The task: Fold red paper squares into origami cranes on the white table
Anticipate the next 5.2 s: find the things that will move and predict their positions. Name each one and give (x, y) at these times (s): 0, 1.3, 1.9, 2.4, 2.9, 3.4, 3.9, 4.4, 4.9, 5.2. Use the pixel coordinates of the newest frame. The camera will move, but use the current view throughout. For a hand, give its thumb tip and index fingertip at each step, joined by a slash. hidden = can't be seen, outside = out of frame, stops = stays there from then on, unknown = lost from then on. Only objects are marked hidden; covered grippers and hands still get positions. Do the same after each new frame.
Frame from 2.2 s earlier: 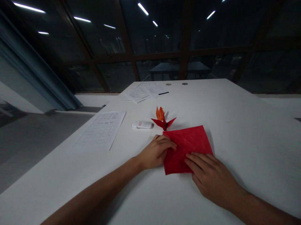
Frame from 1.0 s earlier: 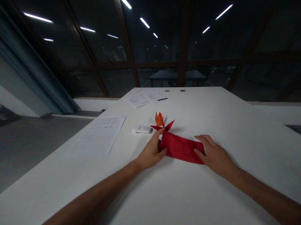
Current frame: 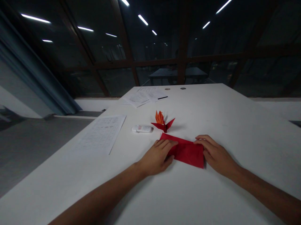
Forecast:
left hand: (173, 157)/(178, 146) (178, 161)/(179, 156) (179, 162)/(179, 158) (180, 167)/(181, 162) (180, 166)/(181, 162) (174, 156)/(176, 154) (170, 153)/(176, 145) (171, 154)/(177, 146) (173, 155)/(177, 154) (173, 154)/(178, 143)
right hand: (207, 150)/(194, 144) (204, 153)/(193, 148) (203, 152)/(193, 147) (199, 159)/(192, 151) (201, 157)/(191, 151) (200, 158)/(190, 153) stops

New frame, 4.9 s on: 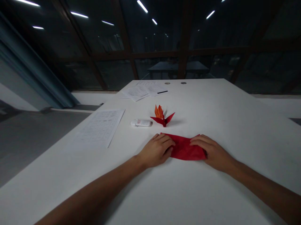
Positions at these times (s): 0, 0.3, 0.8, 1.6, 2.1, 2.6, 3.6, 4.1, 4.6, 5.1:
left hand: (172, 149)/(175, 148) (171, 148)/(177, 138) (176, 155)/(181, 150) (175, 154)/(181, 143) (176, 155)/(179, 148) (177, 160)/(181, 150) (168, 146)/(169, 150) (168, 146)/(168, 149) (168, 144)/(172, 134) (174, 154)/(180, 146)
right hand: (197, 152)/(189, 147) (197, 151)/(189, 148) (198, 151)/(189, 147) (199, 141)/(198, 129) (195, 154)/(196, 132) (195, 148)/(197, 129) stops

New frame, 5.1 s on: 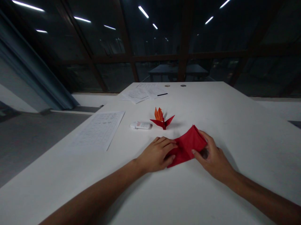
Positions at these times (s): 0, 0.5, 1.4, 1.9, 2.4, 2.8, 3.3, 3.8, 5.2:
red paper square: (183, 148) (183, 148) (177, 149) (174, 152) (173, 152) (174, 152) (174, 153) (176, 155) (183, 148)
left hand: (174, 158)/(180, 149) (175, 158)/(179, 151) (176, 158)/(178, 151) (165, 137)/(168, 129) (166, 145)/(170, 135) (167, 142)/(169, 135) (165, 143)/(170, 137) (168, 140)/(170, 137) (172, 158)/(185, 155)
right hand: (195, 150)/(199, 131) (195, 152)/(199, 132) (191, 162)/(188, 139) (189, 168)/(180, 162) (189, 167)/(182, 162) (190, 166)/(183, 161) (190, 166)/(184, 162) (189, 165)/(183, 160) (198, 142)/(203, 130)

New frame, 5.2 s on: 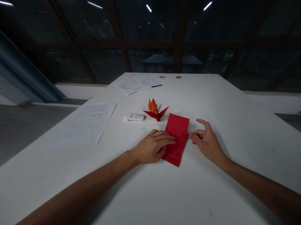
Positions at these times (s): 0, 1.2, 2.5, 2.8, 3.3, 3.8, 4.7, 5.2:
red paper square: (175, 139) (174, 139) (174, 137) (172, 136) (174, 132) (177, 139) (174, 131) (176, 133)
left hand: (165, 148)/(178, 145) (165, 153)/(175, 149) (172, 151)/(175, 148) (167, 144)/(174, 138) (168, 137)/(165, 129) (166, 137)/(169, 134) (171, 144)/(170, 136) (172, 143)/(172, 142)
right hand: (190, 133)/(195, 121) (187, 149)/(181, 148) (184, 142)/(181, 135) (186, 140)/(184, 134) (188, 137)/(188, 123) (189, 136)/(184, 129) (187, 146)/(182, 145) (184, 140)/(182, 129)

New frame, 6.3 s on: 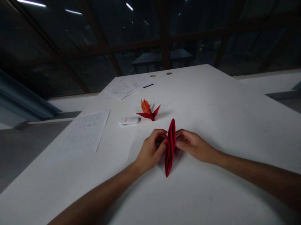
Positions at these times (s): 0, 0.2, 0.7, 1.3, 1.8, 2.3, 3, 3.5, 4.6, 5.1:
red paper square: (170, 148) (168, 147) (171, 149) (170, 146) (174, 146) (171, 142) (172, 142) (171, 139) (171, 143) (172, 147)
left hand: (167, 140)/(168, 136) (167, 141)/(169, 137) (167, 145)/(168, 135) (169, 144)/(173, 138) (164, 145)/(161, 122) (158, 141)/(167, 137) (162, 137)/(168, 135) (166, 143)/(161, 128) (165, 139)/(163, 126) (165, 140)/(167, 135)
right hand: (175, 144)/(171, 140) (174, 143)/(171, 140) (171, 144)/(171, 134) (172, 144)/(175, 137) (181, 136)/(179, 134) (186, 138)/(175, 136) (184, 131)/(176, 133) (178, 136)/(177, 128) (177, 136)/(175, 133) (178, 136)/(181, 140)

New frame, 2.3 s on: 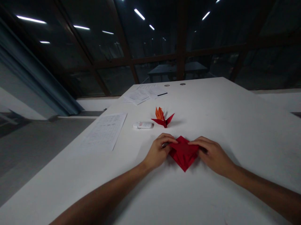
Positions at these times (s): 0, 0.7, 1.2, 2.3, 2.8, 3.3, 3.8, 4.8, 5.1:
red paper square: (183, 153) (185, 152) (184, 149) (183, 153) (184, 157) (182, 159) (186, 158) (184, 147) (182, 148)
left hand: (170, 149)/(179, 146) (175, 145)/(181, 144) (178, 152)/(174, 136) (178, 148)/(176, 134) (177, 149)/(179, 144) (178, 148)/(180, 146) (179, 146)/(179, 141) (173, 140)/(175, 132) (174, 141)/(177, 135)
right hand: (199, 151)/(187, 146) (197, 142)/(189, 143) (191, 147)/(190, 138) (189, 146)/(188, 144) (191, 147)/(193, 151) (191, 148)/(191, 146) (194, 142)/(193, 139) (196, 142)/(194, 146) (194, 144)/(193, 144)

